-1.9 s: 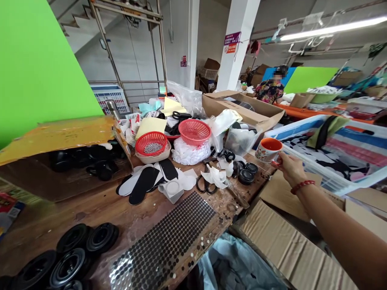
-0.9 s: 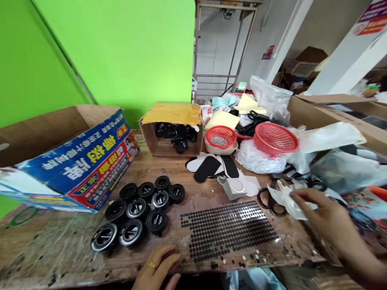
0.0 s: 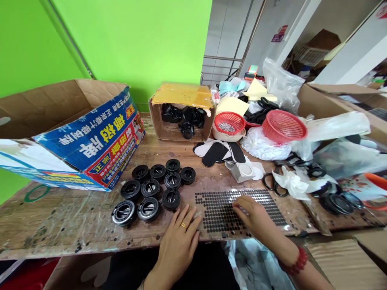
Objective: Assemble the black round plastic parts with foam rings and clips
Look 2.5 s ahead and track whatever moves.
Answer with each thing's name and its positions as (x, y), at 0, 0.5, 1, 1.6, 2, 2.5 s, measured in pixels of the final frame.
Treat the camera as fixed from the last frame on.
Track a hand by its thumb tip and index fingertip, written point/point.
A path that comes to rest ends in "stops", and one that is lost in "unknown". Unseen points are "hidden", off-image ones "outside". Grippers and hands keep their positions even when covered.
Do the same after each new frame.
right hand: (235, 207)/(232, 212) (229, 223)/(225, 220) (228, 223)/(225, 223) (228, 223)/(225, 225) (275, 279)/(267, 283) (258, 209)/(254, 212)

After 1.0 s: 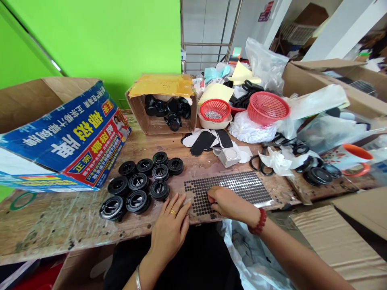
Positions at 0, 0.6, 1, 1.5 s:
right hand: (216, 205)/(213, 205) (216, 205)/(213, 207) (260, 248)/(253, 252) (241, 188)/(239, 192)

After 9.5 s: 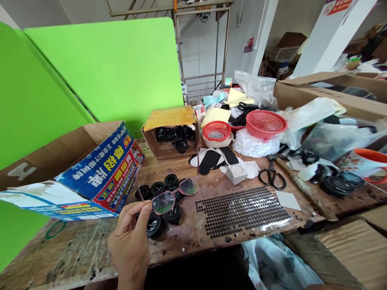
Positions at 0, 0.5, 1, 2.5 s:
pink-framed eyeglasses: (174, 196) (173, 196) (174, 199) (196, 208)
left hand: (148, 203)/(146, 205) (150, 204)/(148, 205) (151, 205)/(151, 205) (175, 212)/(176, 214)

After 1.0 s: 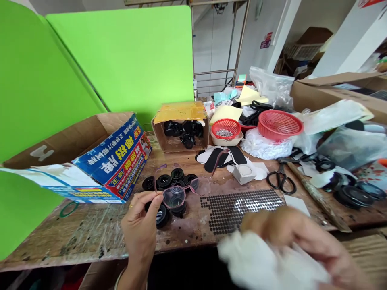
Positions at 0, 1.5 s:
pink-framed eyeglasses: (181, 192) (202, 203)
left hand: (159, 195)/(159, 195) (182, 204)/(183, 206)

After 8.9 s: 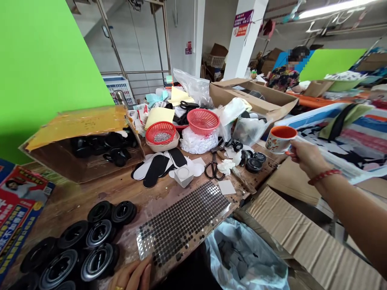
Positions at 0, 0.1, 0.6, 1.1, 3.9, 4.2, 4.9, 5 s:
white mug with orange interior and handle: hidden (279, 143) hidden hidden (265, 146) (265, 146) hidden hidden
crumpled white tissue: (226, 167) (226, 167) (226, 167) (223, 170) (219, 149) stops
small white glue bottle: hidden hidden hidden hidden (239, 157) (235, 155) (138, 237) (139, 234)
black round plastic part: (99, 262) (99, 262) (99, 262) (99, 262) (99, 262) (101, 267) (105, 280) (104, 281)

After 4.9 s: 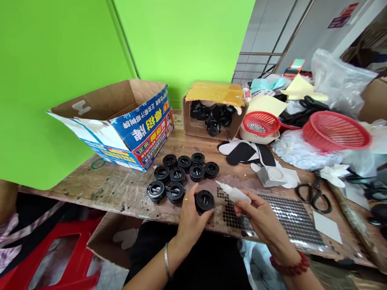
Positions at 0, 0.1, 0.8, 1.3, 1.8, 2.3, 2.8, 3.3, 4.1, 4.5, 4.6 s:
small white glue bottle: (236, 194) (237, 193) (226, 188) (222, 186) (221, 187) (221, 201) (210, 186) (194, 177) (185, 176) (180, 188) (177, 186)
left hand: (207, 208)/(196, 184) (207, 212)/(198, 184) (203, 213)/(194, 185) (203, 213)/(195, 186) (204, 213)/(195, 186) (205, 212)/(195, 187) (205, 214)/(195, 187) (174, 201)/(160, 183) (178, 200)/(165, 174) stops
right hand: (236, 198)/(233, 194) (236, 198)/(234, 191) (223, 184)/(225, 191) (218, 182)/(222, 190) (217, 184)/(222, 191) (215, 198)/(219, 204) (206, 182)/(212, 190) (192, 170)/(196, 179) (179, 174)/(187, 179) (174, 186)/(182, 192) (171, 185)/(178, 190)

